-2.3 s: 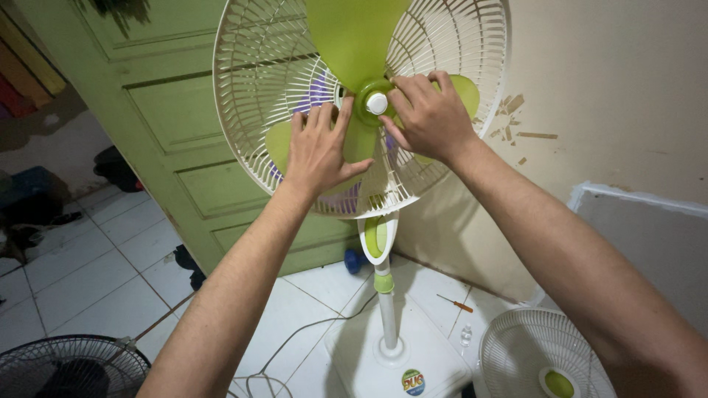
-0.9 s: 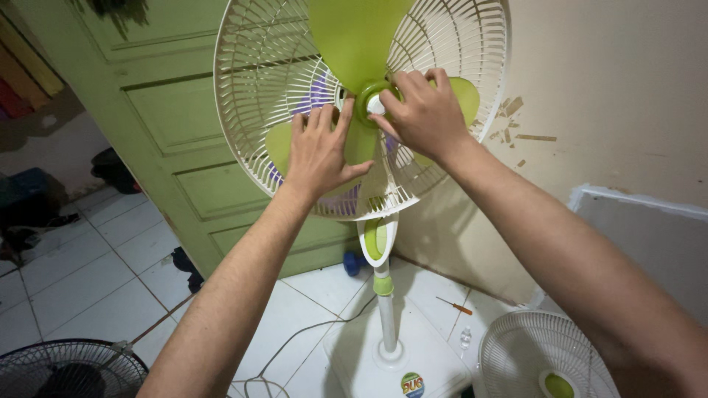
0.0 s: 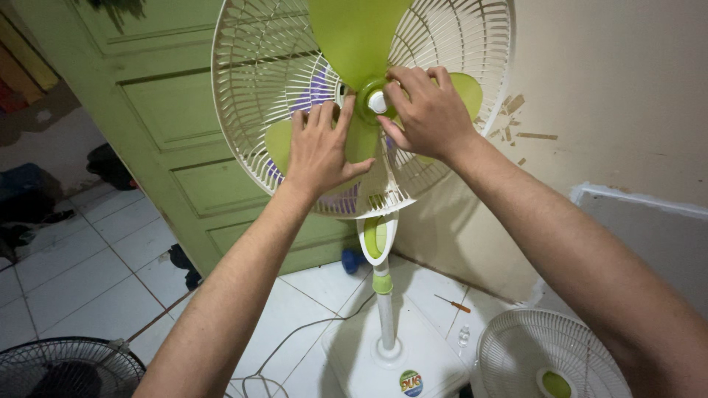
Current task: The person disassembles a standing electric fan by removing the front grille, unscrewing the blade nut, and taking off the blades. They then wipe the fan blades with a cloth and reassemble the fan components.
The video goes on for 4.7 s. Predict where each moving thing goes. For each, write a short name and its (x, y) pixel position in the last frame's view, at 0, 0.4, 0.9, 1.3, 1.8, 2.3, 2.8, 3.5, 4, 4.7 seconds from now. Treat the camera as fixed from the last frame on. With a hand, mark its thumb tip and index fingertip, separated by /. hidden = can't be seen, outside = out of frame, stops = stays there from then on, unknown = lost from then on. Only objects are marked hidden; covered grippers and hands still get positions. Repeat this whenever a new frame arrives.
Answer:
right hand: (383, 119)/(391, 88) (378, 116)/(390, 92) (380, 114)/(391, 91) (386, 113)/(385, 92) (384, 123)/(387, 89) (379, 121)/(396, 90) (383, 116)/(387, 92) (377, 112)/(387, 93) (380, 113)/(376, 97) (382, 114)/(380, 91)

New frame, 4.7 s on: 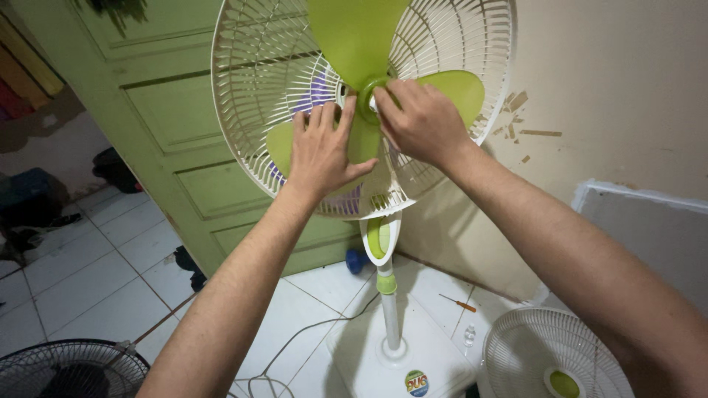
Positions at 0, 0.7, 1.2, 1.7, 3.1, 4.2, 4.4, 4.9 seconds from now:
small white blade nut: (376, 103) (378, 103) (405, 103) (470, 115) (583, 371) (560, 382) stops
left hand: (373, 166)/(350, 92) (373, 166)/(348, 93) (373, 163)/(348, 92) (367, 167)/(340, 118) outside/(473, 395) (473, 383)/(460, 383) (472, 367)/(464, 363) (495, 302)/(488, 286)
right hand: (383, 114)/(380, 91) (371, 113)/(394, 100) (400, 116)/(413, 95) (456, 129)/(465, 106) (567, 384)/(576, 373) (556, 378)/(567, 366) (575, 376)/(586, 364) (602, 293)/(614, 275)

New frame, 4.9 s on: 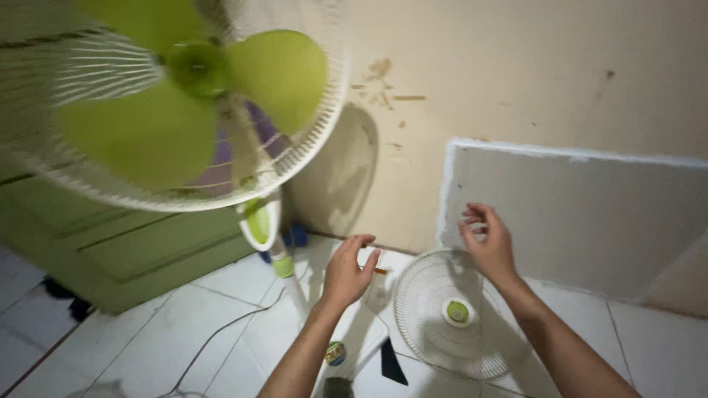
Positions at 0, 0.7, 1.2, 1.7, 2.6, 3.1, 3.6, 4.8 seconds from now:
green three-blade fan propeller: (199, 69) (199, 69) (207, 73) (213, 70) (213, 73) (212, 75) (209, 76) (210, 82)
left hand: (377, 252)/(371, 239) (222, 205)/(207, 187) (197, 104)/(153, 73) (198, 79)/(179, 70) (196, 80)/(180, 71) (196, 80)/(180, 82) (193, 82)/(179, 82) (199, 90)/(181, 68)
right hand: (463, 224)/(470, 207) (351, 152)/(356, 128) (251, 76)/(244, 33) (235, 68)/(232, 45) (233, 69)/(232, 43) (229, 68)/(228, 45) (230, 68)/(229, 45) (232, 74)/(230, 50)

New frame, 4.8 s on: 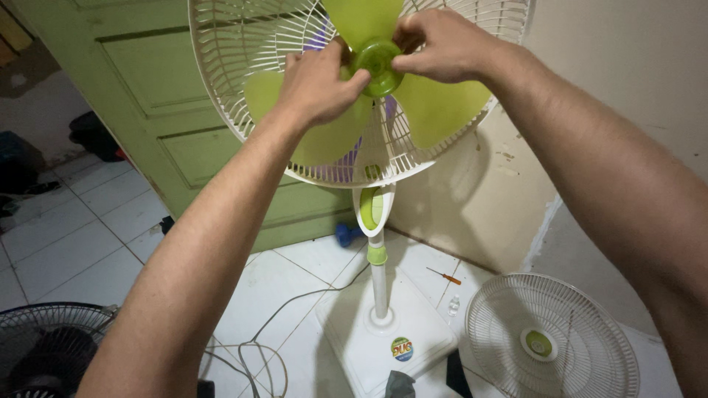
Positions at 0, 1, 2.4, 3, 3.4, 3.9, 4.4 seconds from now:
green three-blade fan propeller: (377, 69) (378, 69) (373, 81) (412, 111) (484, 145) (545, 203) (577, 239)
left hand: (366, 75)/(350, 53) (365, 76)/(355, 55) (361, 82)/(365, 58) (403, 114)/(396, 100) (478, 151)/(465, 137) (523, 212)/(534, 190) (542, 270)/(508, 213)
right hand: (401, 64)/(399, 41) (399, 67)/(397, 49) (394, 83)/(387, 71) (436, 118)/(429, 102) (552, 132)/(542, 118) outside/(676, 242) (696, 276)/(667, 273)

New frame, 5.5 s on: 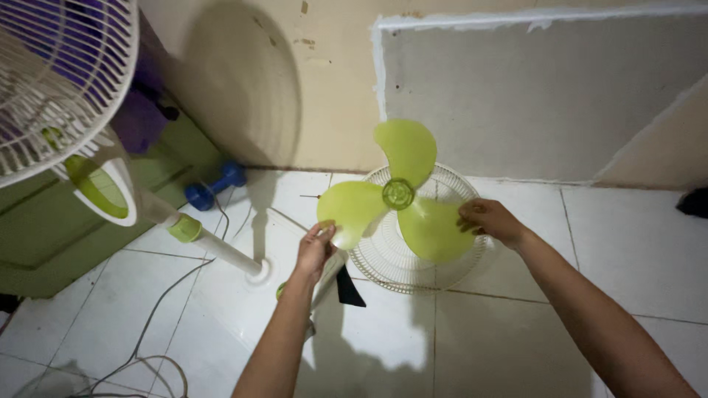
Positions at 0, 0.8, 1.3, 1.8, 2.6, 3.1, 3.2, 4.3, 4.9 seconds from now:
green three-blade fan propeller: (398, 193) (411, 218) (411, 220) (410, 224) (416, 237) stops
left hand: (334, 227)/(336, 222) (361, 246)/(361, 243) (362, 244)/(362, 243) (364, 246)/(361, 248) (359, 245)/(354, 241) (287, 221)/(274, 199) (248, 226)/(229, 194) outside outside
right hand: (462, 210)/(457, 213) (467, 239)/(469, 225) (465, 240)/(468, 227) (462, 241)/(469, 232) (467, 219)/(475, 208) (417, 187)/(417, 163) (388, 179)/(388, 152) outside outside

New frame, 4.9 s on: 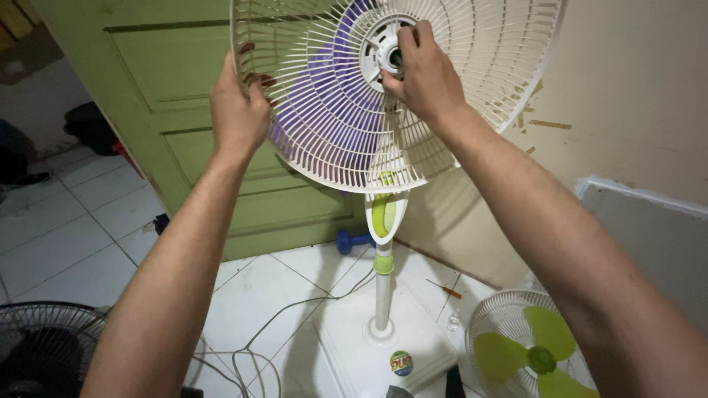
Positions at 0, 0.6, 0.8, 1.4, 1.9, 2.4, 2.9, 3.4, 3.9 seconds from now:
right hand: (386, 75)/(401, 37) (384, 81)/(413, 34) (384, 77)/(418, 41) (393, 78)/(413, 45) (388, 82)/(413, 47) (395, 83)/(413, 40) (396, 82)/(406, 39) (403, 83)/(410, 40) (395, 80)/(415, 48)

